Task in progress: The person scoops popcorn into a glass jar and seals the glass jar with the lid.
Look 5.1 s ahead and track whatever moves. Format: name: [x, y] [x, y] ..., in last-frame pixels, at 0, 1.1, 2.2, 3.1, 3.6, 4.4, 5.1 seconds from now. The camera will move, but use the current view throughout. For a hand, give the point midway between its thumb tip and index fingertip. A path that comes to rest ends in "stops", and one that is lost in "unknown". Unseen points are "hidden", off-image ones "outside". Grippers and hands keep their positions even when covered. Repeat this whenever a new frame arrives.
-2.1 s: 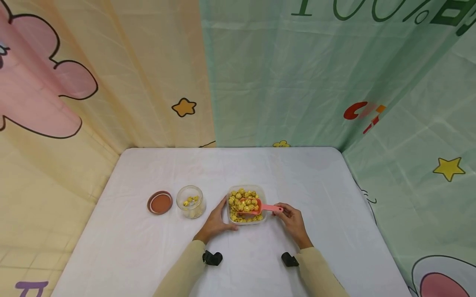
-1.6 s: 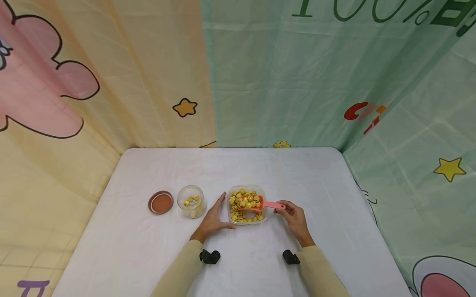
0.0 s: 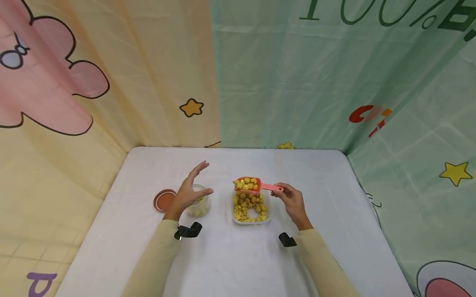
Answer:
pink plastic scoop: [258, 186] [243, 182] [230, 185] [221, 189] [218, 189] [215, 187] [212, 185]
left hand: [208, 176] [189, 191] [193, 197] stops
right hand: [273, 189] [259, 184] [245, 188] [235, 190] [231, 188] [226, 185] [218, 183]

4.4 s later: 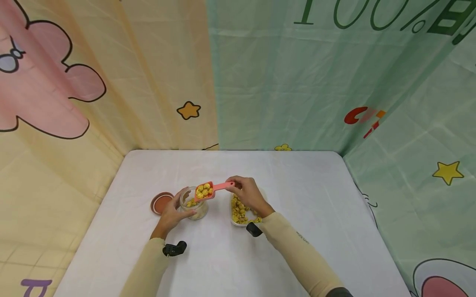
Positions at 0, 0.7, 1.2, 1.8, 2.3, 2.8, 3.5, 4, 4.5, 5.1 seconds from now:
pink plastic scoop: [213, 189] [209, 187] [208, 186] [210, 188] [212, 190] [215, 187] [229, 180] [238, 179] [250, 177] [260, 184]
right hand: [223, 186] [216, 184] [214, 183] [219, 185] [223, 187] [229, 185] [243, 181] [253, 180] [265, 180] [274, 186]

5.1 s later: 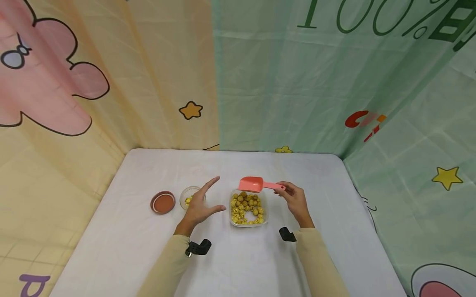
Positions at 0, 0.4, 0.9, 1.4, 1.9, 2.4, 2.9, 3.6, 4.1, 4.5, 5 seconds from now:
pink plastic scoop: [260, 185] [266, 189] [269, 193] [270, 196] [271, 197] [270, 197] [269, 196] [266, 196] [261, 199] stops
left hand: [221, 193] [227, 200] [226, 207] [229, 213] [232, 216] stops
right hand: [274, 187] [280, 191] [283, 196] [284, 199] [285, 200] [283, 199] [280, 196] [272, 196] [270, 199] [270, 200] [270, 203]

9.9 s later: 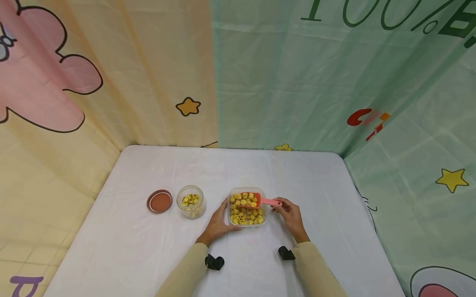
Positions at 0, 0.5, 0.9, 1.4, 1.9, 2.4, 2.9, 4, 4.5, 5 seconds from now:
pink plastic scoop: [257, 200] [258, 200] [258, 199] [258, 194] [254, 189] [247, 186] [240, 185] [224, 184] [216, 189] [213, 190]
left hand: [233, 214] [229, 215] [227, 209] [225, 199] [221, 189] [202, 181] [186, 186] [187, 199] [188, 199] unknown
right hand: [272, 204] [272, 203] [273, 201] [272, 196] [269, 190] [263, 187] [255, 186] [238, 185] [230, 189] [226, 189]

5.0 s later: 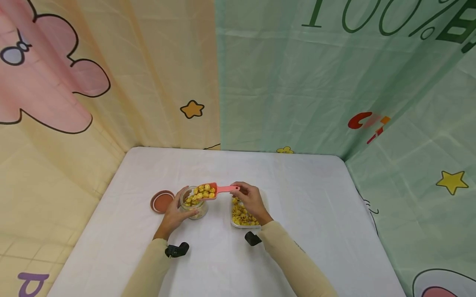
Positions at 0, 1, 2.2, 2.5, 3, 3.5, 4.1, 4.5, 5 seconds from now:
pink plastic scoop: [216, 191] [214, 190] [211, 188] [211, 188] [212, 188] [216, 190] [223, 186] [235, 182] [252, 181]
right hand: [228, 189] [225, 187] [220, 185] [220, 185] [222, 186] [228, 188] [238, 185] [251, 184] [267, 183]

